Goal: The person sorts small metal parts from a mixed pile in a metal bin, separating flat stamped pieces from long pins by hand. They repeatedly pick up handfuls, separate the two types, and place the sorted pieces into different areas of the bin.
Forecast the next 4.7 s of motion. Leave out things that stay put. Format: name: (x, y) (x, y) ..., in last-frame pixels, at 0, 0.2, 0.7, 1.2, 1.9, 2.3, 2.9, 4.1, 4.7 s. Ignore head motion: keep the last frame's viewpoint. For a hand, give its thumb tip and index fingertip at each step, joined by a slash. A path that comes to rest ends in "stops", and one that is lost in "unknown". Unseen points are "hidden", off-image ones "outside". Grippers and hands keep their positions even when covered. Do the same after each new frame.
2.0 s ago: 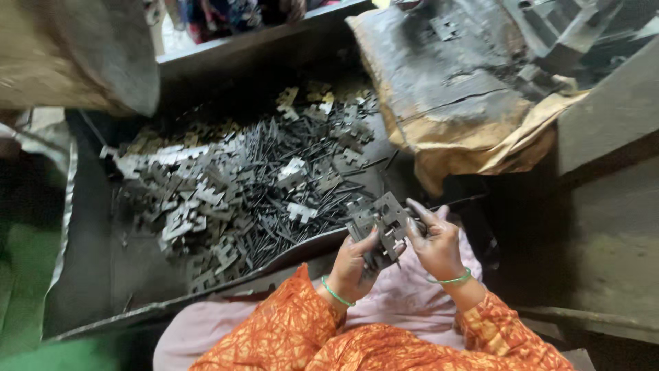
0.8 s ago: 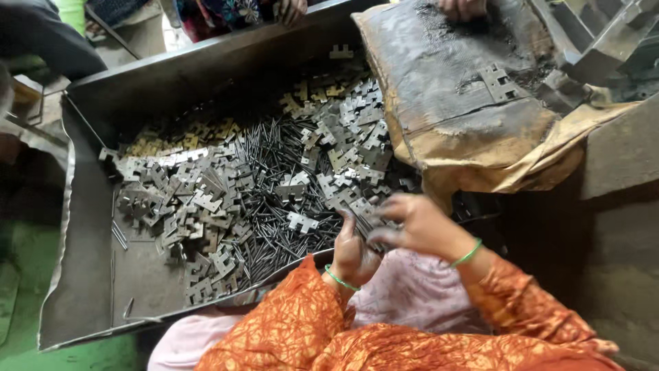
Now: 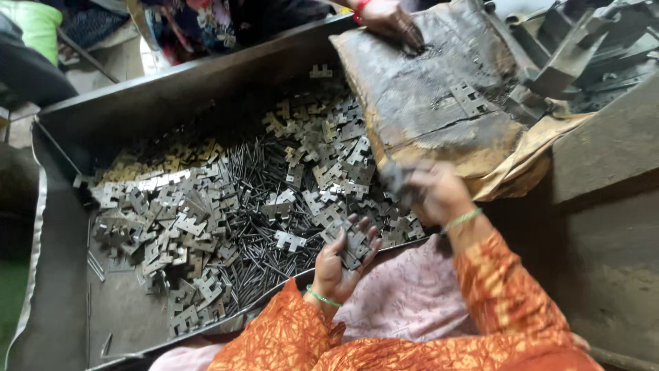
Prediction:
notched steel hinge: (396, 180) (463, 91) (409, 126) (409, 126) (409, 126) (409, 126) hidden hidden hidden
notched steel hinge: hidden hidden (344, 231) (383, 160) (446, 121) hidden hidden hidden hidden
small stack of steel hinge plates: (350, 243) (347, 245) (344, 246) (345, 243) (334, 235) hidden hidden hidden hidden
left hand: (340, 230)/(354, 217) (336, 230)/(351, 218) (323, 230)/(349, 216) (319, 229)/(347, 217) (309, 225)/(352, 226) (317, 233)/(332, 226) (194, 268)/(169, 259) (178, 297)/(158, 291) (169, 321)/(158, 314)
right hand: (409, 175)/(407, 171) (446, 104)/(443, 90) (358, 223)/(353, 210) (395, 160)/(390, 154) (347, 246)/(348, 234) (446, 102)/(453, 103) (325, 221)/(325, 211) unknown

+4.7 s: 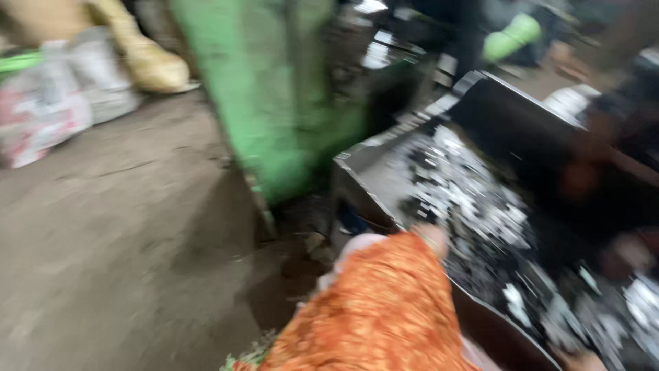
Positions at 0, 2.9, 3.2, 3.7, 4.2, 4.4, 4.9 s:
left hand: (408, 246)/(405, 234) (436, 264)/(427, 243) (432, 263)/(422, 243) (435, 264)/(426, 245) (442, 263)/(430, 245) stops

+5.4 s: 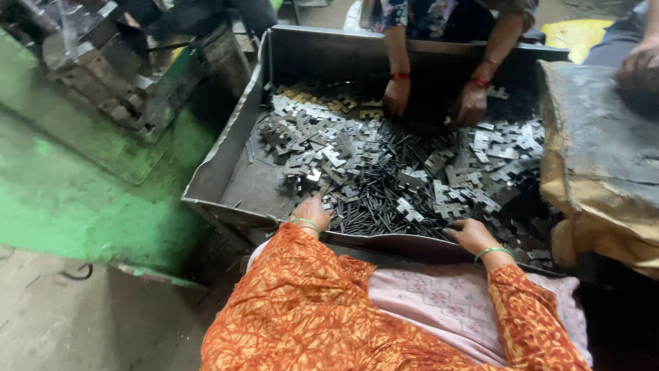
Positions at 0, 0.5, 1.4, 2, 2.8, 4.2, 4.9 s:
U-shaped metal rod tool: hidden hidden (236, 197) (359, 178) (409, 151) (362, 184) (375, 159)
left hand: (336, 206)/(322, 193) (208, 220)/(214, 218) (246, 191)/(237, 188) (367, 205)/(365, 188) (312, 170)/(298, 159) (309, 186)/(299, 179) (308, 187)/(300, 180)
right hand: (441, 228)/(450, 222) (441, 221)/(447, 216) (441, 222)/(447, 217) (447, 211)/(451, 203) (407, 203)/(419, 174) (377, 213)/(388, 187) (384, 183)/(398, 146)

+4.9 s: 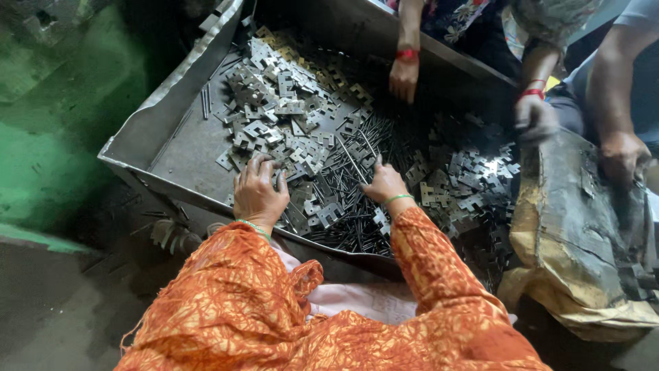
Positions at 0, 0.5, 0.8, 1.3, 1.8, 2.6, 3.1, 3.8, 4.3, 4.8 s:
U-shaped metal rod tool: (358, 157) (386, 219) (417, 227) (372, 212) (458, 240) (486, 221) (462, 221) (403, 229) (382, 193) (398, 228)
left hand: (283, 174)/(276, 165) (279, 175)/(274, 171) (279, 179)/(274, 175) (269, 180)/(265, 176) (268, 185)/(266, 184) (273, 184)/(269, 180) (276, 183)/(273, 178) (279, 180)/(275, 176) stops
right hand: (361, 186)/(384, 151) (417, 258)/(413, 211) (449, 280)/(449, 231) (403, 245)/(397, 205) (443, 252)/(481, 231) (469, 249)/(480, 251) (448, 259)/(476, 241) (429, 266)/(431, 241) (405, 225)/(412, 199) (429, 270)/(430, 234)

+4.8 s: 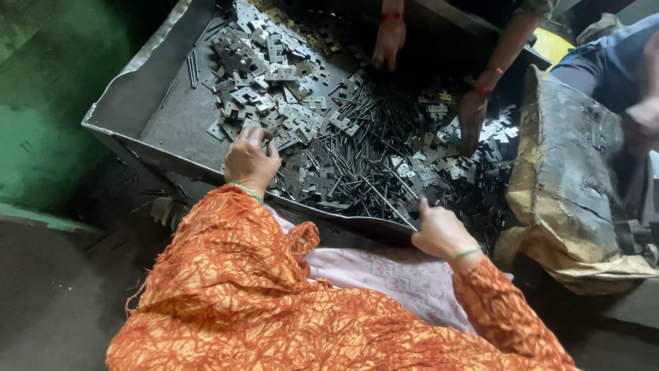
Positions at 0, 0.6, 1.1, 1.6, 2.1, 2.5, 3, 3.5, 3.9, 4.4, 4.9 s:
U-shaped metal rod tool: (394, 192) (422, 207) (396, 162) (357, 152) (323, 143) (355, 179) (343, 114) hidden hidden hidden hidden
left hand: (274, 141)/(268, 138) (273, 145)/(269, 142) (261, 130)/(251, 116) (264, 127)/(248, 107) (266, 130)/(248, 108) (267, 133)/(251, 111) (318, 171)/(321, 148) (325, 177)/(324, 159) (323, 186)/(318, 172) (329, 188)/(326, 171) (340, 190)/(332, 171)
right hand: (425, 232)/(426, 197) (439, 262)/(453, 227) (405, 210)/(424, 169) (271, 132)/(274, 86) (355, 180)/(351, 137) (386, 217)/(387, 175) (361, 171)/(371, 133) (238, 185)/(237, 139) (422, 191)/(433, 177) (388, 219)/(399, 202) (408, 206)/(406, 199)

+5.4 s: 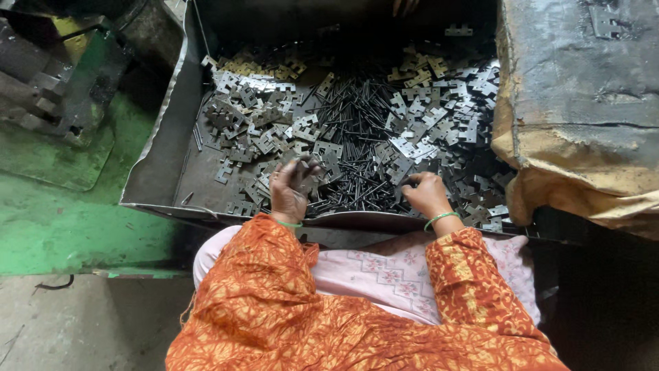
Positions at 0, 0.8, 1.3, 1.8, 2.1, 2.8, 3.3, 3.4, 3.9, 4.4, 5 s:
notched steel hinge: (302, 173) (347, 174) (356, 183) (475, 120) (592, 92) (590, 102) stops
flat stamped hinge leaf: hidden hidden hidden hidden hidden hidden (295, 148) (305, 151) (304, 159) (303, 166) (349, 181)
flat stamped hinge leaf: hidden hidden hidden hidden hidden hidden (424, 169) (403, 184) (425, 182) (431, 174) (351, 186)
left hand: (291, 160)/(301, 159) (349, 177)/(350, 167) (348, 164)/(362, 163) (321, 186)/(304, 177) (321, 188)/(311, 178) (315, 183)/(316, 179) (301, 165)/(297, 142) (316, 162)/(315, 139) (357, 175)/(362, 170) (306, 157)/(310, 154) (335, 173)/(358, 173)
right hand: (404, 186)/(406, 179) (412, 191)/(414, 176) (372, 188)/(368, 171) (487, 128)/(500, 105) (590, 104)/(599, 94) (432, 176)/(424, 171) (424, 179)/(424, 172) (411, 189)/(414, 182) (423, 180)/(423, 175) (435, 159)/(433, 152) (362, 210)/(350, 182)

